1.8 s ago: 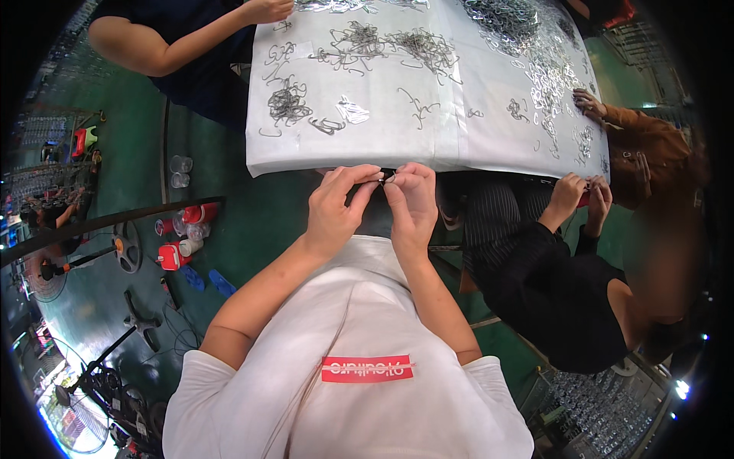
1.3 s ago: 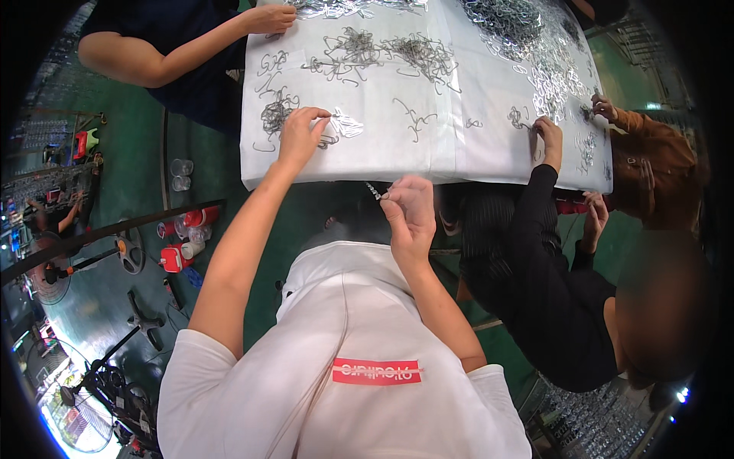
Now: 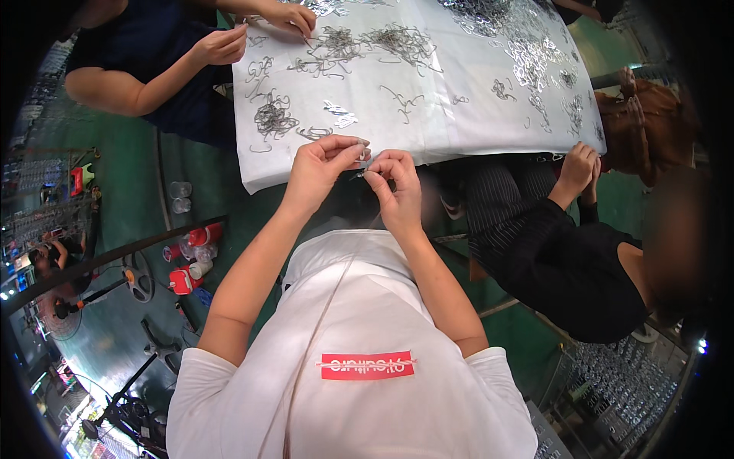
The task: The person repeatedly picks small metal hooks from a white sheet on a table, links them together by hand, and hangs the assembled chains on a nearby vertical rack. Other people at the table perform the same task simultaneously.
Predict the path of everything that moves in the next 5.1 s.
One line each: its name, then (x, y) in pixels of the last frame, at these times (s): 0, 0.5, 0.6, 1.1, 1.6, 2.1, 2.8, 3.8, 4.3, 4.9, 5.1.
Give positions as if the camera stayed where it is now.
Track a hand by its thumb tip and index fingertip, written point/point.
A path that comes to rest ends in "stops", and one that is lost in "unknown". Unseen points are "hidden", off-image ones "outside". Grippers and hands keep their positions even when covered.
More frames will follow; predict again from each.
long chain of metal hooks and plates: (359, 177) (369, 167) (368, 170) (372, 175) (373, 182) (373, 183) (367, 181) (372, 170) (371, 163) stops
flat shiny metal plate: (364, 156) (368, 163) (367, 167) (372, 176) (369, 178) (372, 176) (368, 182) (387, 184) (384, 177) stops
wire hook: hidden hidden hidden (381, 97) (390, 142) (390, 153) (409, 118) hidden hidden hidden hidden
wire hook: hidden hidden hidden hidden hidden hidden hidden hidden hidden (372, 70) (331, 95)
left hand: (358, 148)/(363, 142) (362, 173)/(365, 164) (364, 177)/(367, 168) (367, 184)/(371, 175) (365, 183)/(370, 173) (367, 182)/(372, 172) (364, 191)/(366, 179) (382, 193)/(384, 180) (379, 184)/(383, 172) stops
right hand: (367, 174)/(372, 171) (386, 161)/(386, 155) (399, 123)/(400, 119) (385, 102)/(386, 101) (391, 150)/(390, 139) (395, 161)/(391, 157) (412, 118)/(413, 118) (320, 125)/(322, 123) (389, 48)/(395, 38) (376, 73)/(371, 65) (335, 97)/(334, 93)

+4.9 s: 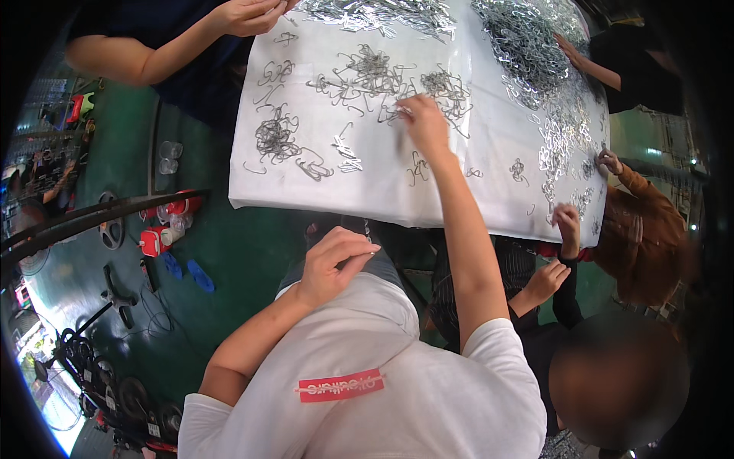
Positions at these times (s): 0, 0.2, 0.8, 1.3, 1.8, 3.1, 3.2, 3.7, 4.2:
long chain of metal hooks and plates: (367, 231) (367, 232) (365, 241) (363, 251) (368, 251) (368, 231) (371, 235) (371, 234) (364, 234)
wire hook: (397, 110) (345, 122) (382, 175) (368, 257) (377, 251) (377, 231) (377, 231) hidden hidden
flat shiny metal plate: hidden hidden hidden hidden hidden (377, 214) (379, 223) (371, 234) (366, 242)
left hand: (366, 252)/(375, 247) (367, 255)/(373, 247) (357, 246)/(363, 240) (353, 251)/(362, 243) (348, 219)/(355, 207) (376, 217)/(376, 206) (375, 224)/(377, 215) (365, 240)/(368, 233) (362, 248)/(365, 240)
right hand: (400, 114)/(398, 105) (349, 126)/(349, 121) (386, 174)/(383, 172) (374, 256)/(374, 257) (373, 254)/(380, 255) (374, 237)/(382, 236) (374, 236)/(382, 235) (412, 185)/(416, 178) (419, 133)/(421, 131)

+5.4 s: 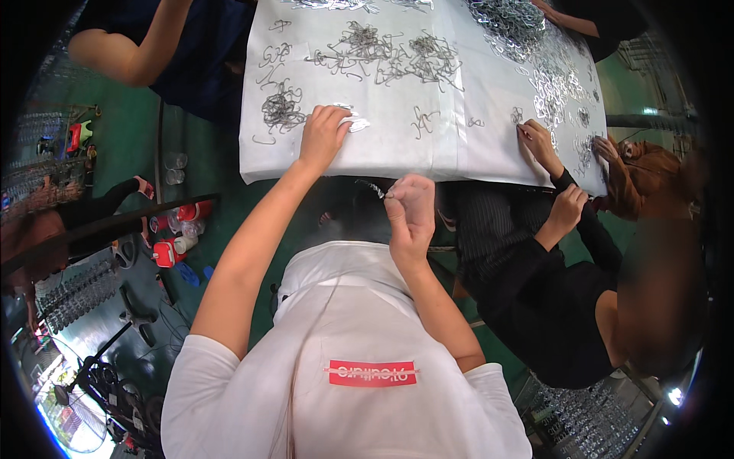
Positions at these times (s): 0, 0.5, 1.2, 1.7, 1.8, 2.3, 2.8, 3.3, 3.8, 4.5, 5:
long chain of metal hooks and plates: (374, 188) (379, 182) (368, 179) (364, 190) (358, 183) (368, 173) (371, 176) (370, 180) (401, 187) (409, 214) (325, 308)
wire hook: (388, 196) (383, 185) (370, 181) hidden hidden hidden hidden hidden hidden hidden hidden
flat shiny metal plate: hidden (359, 122) (369, 173) (364, 193) (363, 192) (372, 184) (377, 191) (384, 192) (397, 185) hidden hidden
wire hook: hidden hidden hidden hidden hidden hidden (364, 71) (353, 84) (407, 185) (438, 230) (372, 368)
left hand: (349, 124)/(349, 116) (358, 124)/(360, 121) (363, 178)/(364, 169) (358, 200)/(360, 192) (359, 198)/(359, 190) (370, 193)/(368, 183) (375, 198)/(374, 187) (378, 199)/(380, 187) (391, 195)/(394, 180) (381, 195)/(388, 174) (294, 212)/(306, 212)
right hand: (386, 197)/(389, 196) (379, 187)/(383, 184) (369, 187)/(373, 184) (384, 127)/(384, 119) (376, 102)/(375, 94) (387, 88)/(378, 84) (371, 76)/(363, 72) (349, 83)/(355, 86) (412, 171)/(410, 171) (436, 233)/(442, 233) (383, 380)/(388, 386)

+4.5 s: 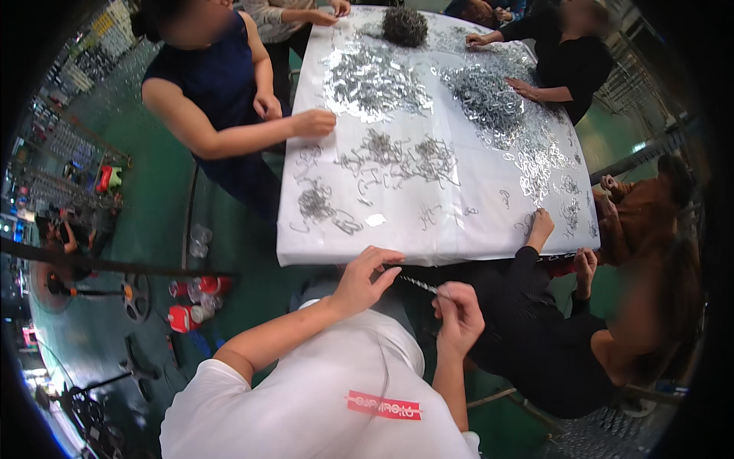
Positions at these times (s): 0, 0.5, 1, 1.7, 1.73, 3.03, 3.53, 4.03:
long chain of metal hooks and plates: (417, 283) (353, 354) outside outside outside hidden hidden hidden
wire hook: (440, 294) (392, 401) outside outside outside hidden hidden hidden
left hand: (397, 272)/(401, 256) (325, 287)/(335, 287) (320, 353)/(324, 355) (321, 400)/(325, 401) (321, 398)/(325, 397) (319, 353)/(323, 349) (317, 348)/(320, 344) (315, 344)/(319, 339)
right hand: (439, 297)/(443, 295) (401, 410)/(405, 414) outside unknown

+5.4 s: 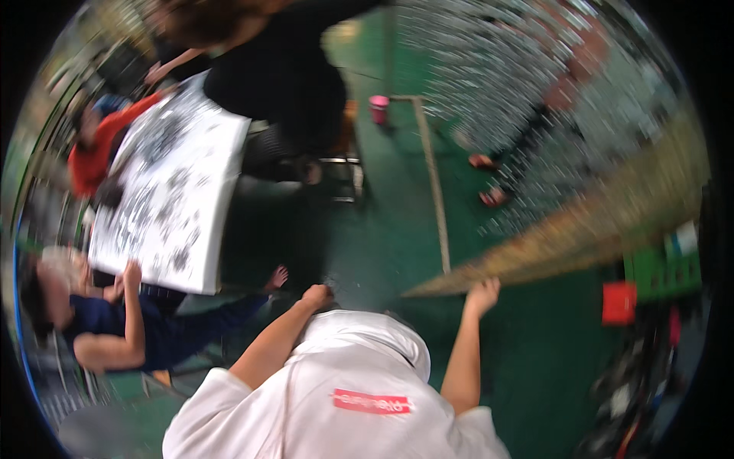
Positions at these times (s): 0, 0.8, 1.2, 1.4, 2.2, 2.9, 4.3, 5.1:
short chain of metal hooks and plates: hidden hidden (293, 209) (259, 182) (238, 183) (229, 211) (214, 217) (219, 205)
flat shiny metal plate: hidden hidden hidden hidden (190, 231) (190, 224) (210, 217) (217, 206)
left hand: (330, 299)/(328, 296) (265, 274)/(268, 273) (201, 230)/(199, 229) (195, 231)/(191, 231) (184, 235)/(183, 237) (195, 224)/(193, 226) (217, 220)/(211, 218) (223, 208)/(218, 208)
right hand: (477, 278)/(482, 275) (383, 284)/(384, 280) (301, 202)/(298, 196) (271, 184)/(267, 179) (245, 191)/(241, 187) (230, 209)/(228, 206) (193, 207)/(194, 206) (193, 210)/(196, 212)

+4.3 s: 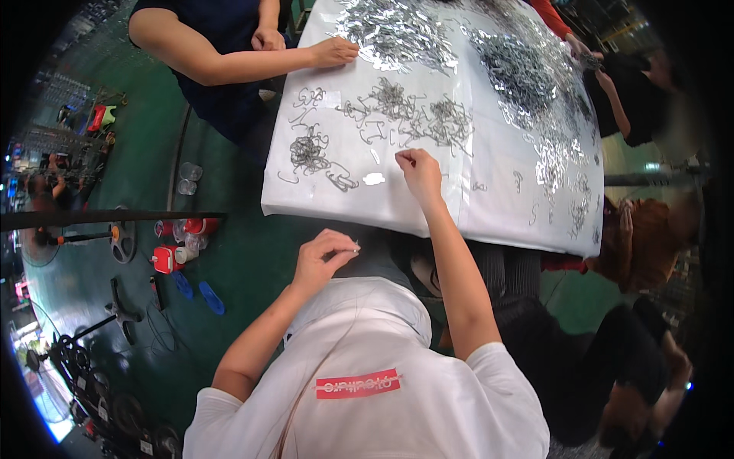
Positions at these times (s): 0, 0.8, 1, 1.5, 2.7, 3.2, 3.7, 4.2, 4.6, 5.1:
short chain of metal hooks and plates: (357, 249) (374, 258) (375, 262) (378, 276) (399, 257) (392, 256) (388, 254) (372, 265) (362, 269) hidden
flat shiny metal plate: (356, 247) (371, 259) (371, 265) (374, 273) hidden hidden hidden hidden hidden hidden
wire hook: hidden (384, 180) (385, 228) (384, 273) (404, 256) (397, 256) hidden hidden hidden hidden
left hand: (352, 254)/(354, 247) (369, 264)/(370, 257) (367, 269)/(369, 262) (368, 275)/(374, 267) (371, 166)/(372, 158) (379, 157)/(379, 152) (384, 253)/(383, 243) (364, 268)/(366, 257) (357, 269)/(357, 260) (358, 278)/(359, 270)
right hand: (399, 160)/(401, 158) (387, 175)/(385, 176) (388, 217)/(385, 216) (387, 271)/(389, 265) (402, 262)/(404, 260) (398, 262)/(400, 260) (386, 261)/(389, 262) (369, 268)/(371, 266) (361, 273)/(364, 272) (363, 272)/(367, 272)

